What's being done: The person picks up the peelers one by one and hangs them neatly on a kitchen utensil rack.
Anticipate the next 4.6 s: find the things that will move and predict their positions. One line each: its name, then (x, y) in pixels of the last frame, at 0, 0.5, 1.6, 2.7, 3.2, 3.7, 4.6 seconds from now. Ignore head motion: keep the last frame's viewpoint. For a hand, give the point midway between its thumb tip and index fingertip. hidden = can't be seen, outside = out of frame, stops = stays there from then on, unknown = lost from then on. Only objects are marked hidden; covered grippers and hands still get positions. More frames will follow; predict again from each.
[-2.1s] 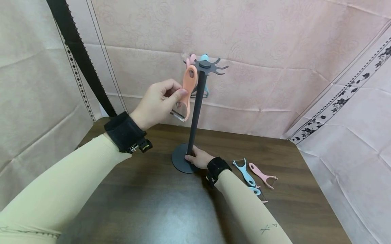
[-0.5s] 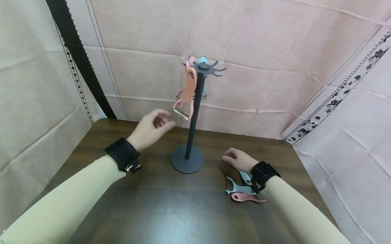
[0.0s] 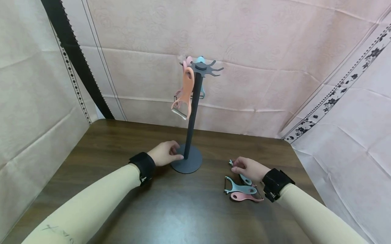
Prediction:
light blue peeler: (244, 178) (241, 172) (239, 171) (238, 171) (237, 160) (234, 152) (236, 111)
right hand: (231, 169) (234, 172) (242, 175) (241, 176) (240, 166) (240, 154) (244, 107)

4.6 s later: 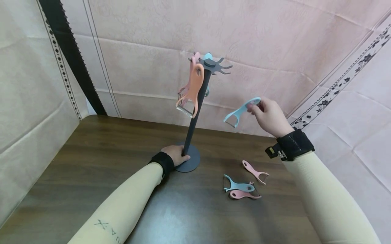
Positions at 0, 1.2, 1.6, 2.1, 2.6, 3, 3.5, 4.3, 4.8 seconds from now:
light blue peeler: (242, 110) (224, 75) (223, 76) (224, 77) (222, 79) (215, 79) stops
right hand: (247, 106) (224, 64) (222, 63) (218, 63) (215, 71) (216, 72) (224, 91) (238, 153) (249, 167)

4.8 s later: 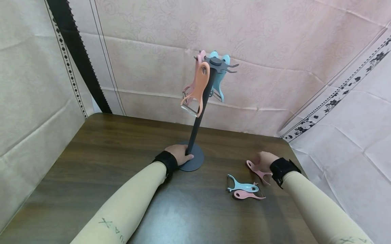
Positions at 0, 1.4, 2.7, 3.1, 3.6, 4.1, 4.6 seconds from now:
pink peeler: (258, 172) (257, 171) (244, 137) (238, 123) (241, 99) (235, 84) (233, 85)
right hand: (253, 167) (257, 170) (244, 134) (239, 121) (241, 96) (234, 82) (231, 85)

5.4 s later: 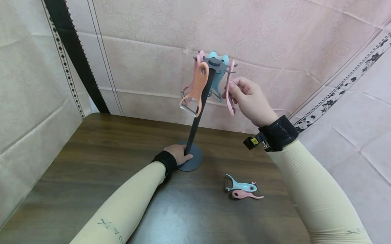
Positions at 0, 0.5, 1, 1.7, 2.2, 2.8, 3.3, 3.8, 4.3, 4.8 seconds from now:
light blue peeler: (241, 186) (241, 186) (241, 186) (241, 186) (241, 186) (241, 186) (240, 185) (239, 184) (239, 184) (240, 172)
right hand: (226, 88) (225, 86) (227, 87) (225, 116) (225, 154) (236, 178) (241, 186) (241, 186) (241, 187) (240, 177)

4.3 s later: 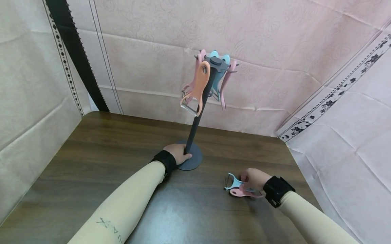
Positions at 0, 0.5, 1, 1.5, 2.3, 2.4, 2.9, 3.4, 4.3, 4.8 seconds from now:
light blue peeler: (238, 183) (239, 172) (234, 158) (240, 139) (241, 116) (243, 113) (235, 100) (230, 93) (229, 95) (226, 94)
right hand: (240, 187) (239, 176) (237, 159) (246, 139) (246, 112) (248, 108) (241, 92) (235, 84) (230, 86) (229, 84)

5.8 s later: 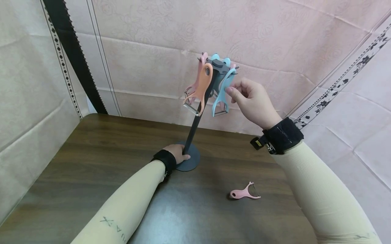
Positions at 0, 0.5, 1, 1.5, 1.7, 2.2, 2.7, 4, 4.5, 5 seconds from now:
pink peeler: (245, 193) (245, 193) (245, 193) (245, 193) (245, 193) (243, 192) (240, 193) (239, 132) (239, 112) (227, 96)
right hand: (227, 93) (229, 133) (232, 172) (238, 186) (238, 190) (237, 191) (239, 191) (239, 132) (238, 112) (227, 99)

